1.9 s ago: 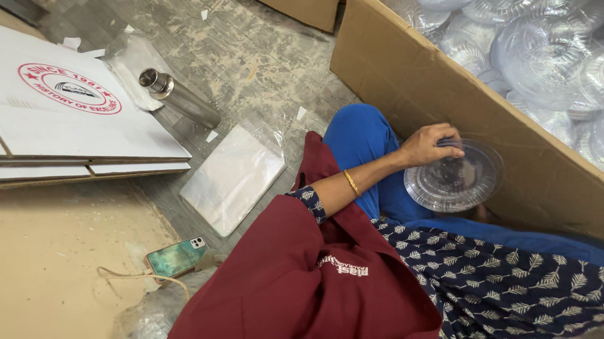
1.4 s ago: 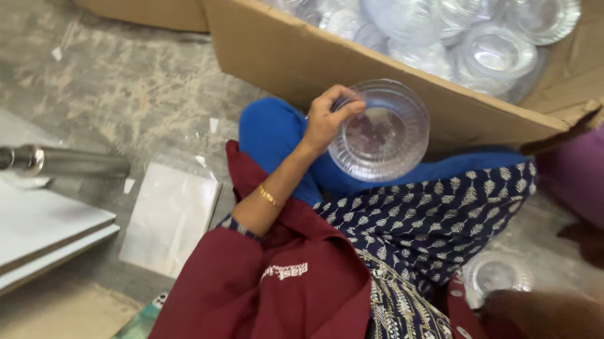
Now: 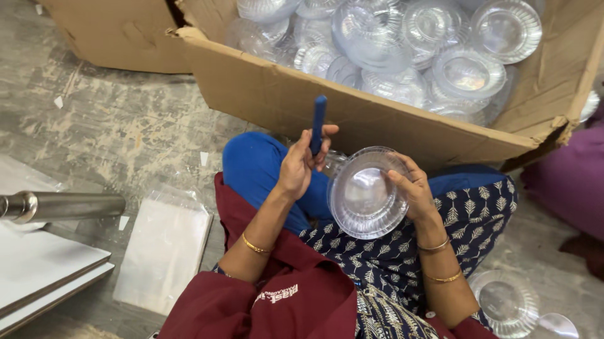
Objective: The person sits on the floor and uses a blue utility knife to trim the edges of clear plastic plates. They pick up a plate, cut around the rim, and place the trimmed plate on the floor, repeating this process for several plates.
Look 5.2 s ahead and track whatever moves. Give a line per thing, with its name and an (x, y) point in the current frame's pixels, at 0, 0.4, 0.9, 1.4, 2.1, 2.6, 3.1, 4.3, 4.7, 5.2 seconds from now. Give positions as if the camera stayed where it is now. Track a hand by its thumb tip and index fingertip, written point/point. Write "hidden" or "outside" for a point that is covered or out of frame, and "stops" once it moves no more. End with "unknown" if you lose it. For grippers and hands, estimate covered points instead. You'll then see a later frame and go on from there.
clear plastic plate stack: (369, 193) (375, 200) (380, 203) (372, 209) (372, 209) (360, 214) (362, 206) (375, 190) (379, 199) (364, 196)
blue utility knife: (318, 125) (332, 132) (330, 142) (328, 142) (333, 148) (338, 162) (334, 167) (331, 153) (331, 154) (336, 165)
left hand: (306, 135)/(329, 130) (314, 150)/(322, 143) (311, 155)/(311, 158) (315, 158)/(323, 150) (319, 160)/(325, 160) (345, 180)/(346, 164) (342, 175)/(338, 173) (325, 158)/(335, 149) (331, 162)/(333, 153) (349, 179)/(349, 158)
right hand: (391, 173)/(389, 156) (392, 177)/(384, 161) (395, 177)/(387, 166) (388, 181)/(380, 173) (388, 180)/(381, 171) (374, 186)/(366, 170) (378, 182)/(376, 162) (394, 169)/(396, 155) (395, 173)/(392, 164) (383, 173)/(382, 170)

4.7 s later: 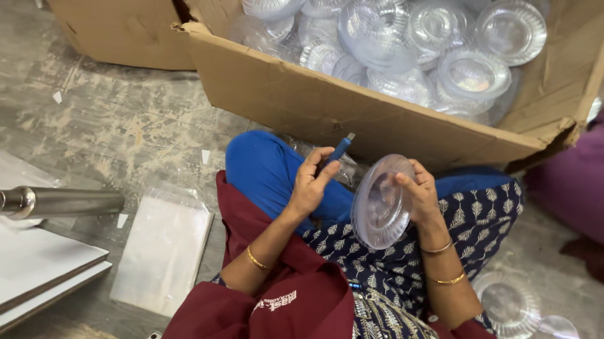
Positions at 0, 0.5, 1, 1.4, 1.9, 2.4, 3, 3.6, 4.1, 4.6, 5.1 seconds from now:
clear plastic plate stack: (383, 202) (369, 198) (369, 198) (370, 199) (369, 199) (371, 198) (371, 195) (372, 199) (384, 205) (375, 220) (369, 222)
blue utility knife: (336, 154) (341, 166) (341, 166) (341, 167) (339, 167) (332, 167) hidden hidden (364, 138) (361, 179) (349, 186)
left hand: (336, 163)/(337, 154) (354, 181)/(354, 159) (356, 181)/(354, 159) (357, 181)/(355, 160) (356, 182)/(353, 162) (348, 174)/(348, 160) unknown
right hand: (400, 175)/(397, 166) (387, 175)/(387, 172) (387, 174)/(386, 165) (385, 175)/(386, 166) (384, 176)/(384, 167) (385, 174)/(384, 164) (386, 174)/(385, 163) (387, 176)/(388, 166) (399, 178)/(398, 165) (388, 188)/(385, 182) (382, 190)/(380, 183)

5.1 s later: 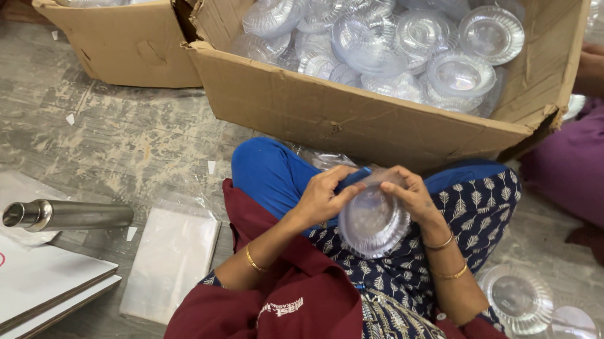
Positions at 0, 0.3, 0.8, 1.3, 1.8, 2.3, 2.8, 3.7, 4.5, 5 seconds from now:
clear plastic plate stack: (375, 215) (384, 211) (387, 253) (385, 275) (375, 279) (394, 265) (396, 275) (375, 256) (347, 237) (341, 238)
blue utility knife: (353, 178) (348, 184) (343, 222) (350, 233) (334, 240) (338, 235) (354, 235) hidden hidden hidden
clear plastic plate stack: (514, 298) (514, 298) (514, 298) (514, 298) (514, 298) (514, 298) (514, 298) (514, 298) (497, 306) (496, 305)
left hand: (361, 188)/(361, 171) (342, 192)/(349, 176) (336, 226)/(348, 216) (366, 254)/(372, 224) (353, 245)/(358, 232) (355, 242)/(355, 224) (361, 282)/(361, 233) (348, 243)/(354, 224) (329, 227)/(328, 216) (324, 227)/(322, 217)
right hand: (385, 185)/(383, 179) (399, 186)/(400, 170) (399, 226)/(401, 220) (389, 246)/(389, 230) (395, 268)/(401, 238) (418, 251)/(422, 242) (416, 257)/(414, 249) (406, 255)/(406, 253) (490, 302)/(532, 318) (501, 301)/(533, 308)

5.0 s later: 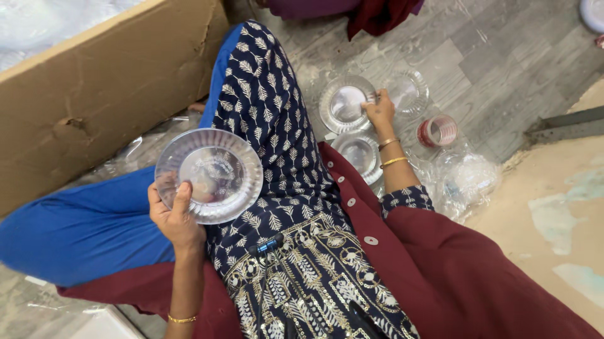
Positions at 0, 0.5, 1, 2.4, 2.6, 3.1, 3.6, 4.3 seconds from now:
clear plastic plate stack: (209, 176) (235, 156) (252, 130) (281, 137) (280, 137) (279, 139) (278, 147) (292, 144)
clear plastic plate stack: (348, 105) (353, 43) (278, 114) (280, 137) (280, 138) (278, 140) (277, 147) (293, 144)
clear plastic plate stack: (357, 157) (357, 157) (357, 157) (357, 157) (357, 157) (363, 164) (338, 122) (220, 194)
left hand: (184, 184)/(174, 178) (207, 168)/(199, 158) (228, 134)/(218, 125) (258, 140)/(244, 123) (258, 140)/(245, 123) (256, 141)/(244, 126) (244, 144)/(245, 135) (278, 167)/(251, 128)
right hand: (358, 101)/(375, 86) (370, 48)/(388, 27) (293, 99)/(292, 82) (353, 114)/(359, 86) (353, 140)/(360, 110) (363, 130)/(368, 114) (377, 84)/(383, 78) (317, 138)/(323, 117)

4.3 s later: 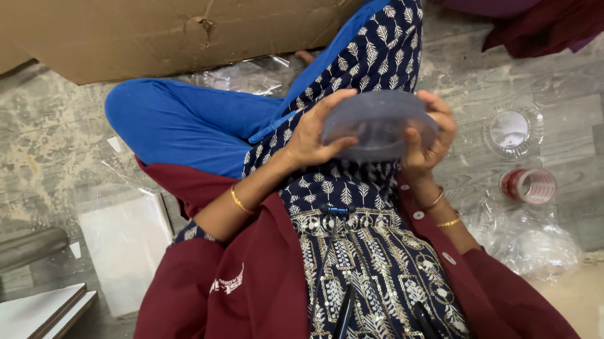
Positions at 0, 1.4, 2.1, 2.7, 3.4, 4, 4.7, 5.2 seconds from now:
clear plastic plate stack: (379, 126) (365, 127) (362, 128) (378, 133) (376, 135) (377, 138) stops
clear plastic plate stack: (379, 126) (365, 127) (362, 128) (378, 133) (376, 135) (377, 138) stops
clear plastic plate stack: (379, 126) (374, 122) (356, 123) (357, 128) (362, 123) (360, 129) stops
left hand: (353, 142)/(349, 94) (346, 137)/(337, 109) (345, 143)/(332, 97) (371, 184)/(378, 123) (359, 163)/(360, 100) (353, 161)/(353, 101) (356, 175)/(354, 107) (355, 173)/(353, 107)
right hand: (406, 130)/(424, 113) (376, 120)/(393, 96) (386, 118)/(403, 92) (391, 137)/(420, 90) (389, 139)/(414, 99) (405, 140)/(415, 109) (411, 135)/(415, 113) (410, 135)/(414, 114)

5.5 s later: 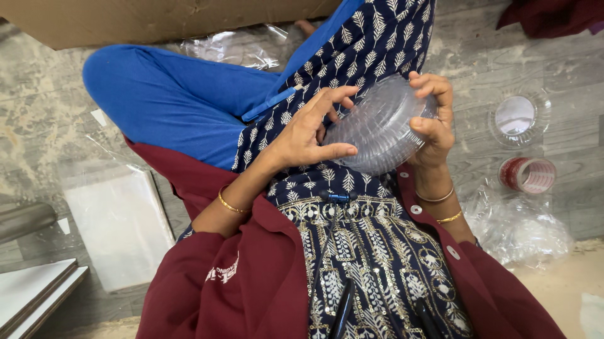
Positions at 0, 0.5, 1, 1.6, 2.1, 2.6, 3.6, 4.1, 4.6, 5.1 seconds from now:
left hand: (353, 154)/(354, 86) (352, 148)/(353, 84) (352, 146)/(352, 84) (351, 149)/(350, 85) (346, 149)/(344, 84) (349, 152)/(347, 84) (362, 160)/(358, 107) stops
right hand: (417, 121)/(420, 93) (420, 121)/(417, 98) (422, 121)/(418, 98) (423, 120)/(417, 98) (421, 121)/(416, 98) (421, 119)/(417, 98) (411, 107)/(409, 67) (414, 107)/(413, 68) (420, 112)/(420, 75) (422, 113)/(424, 80)

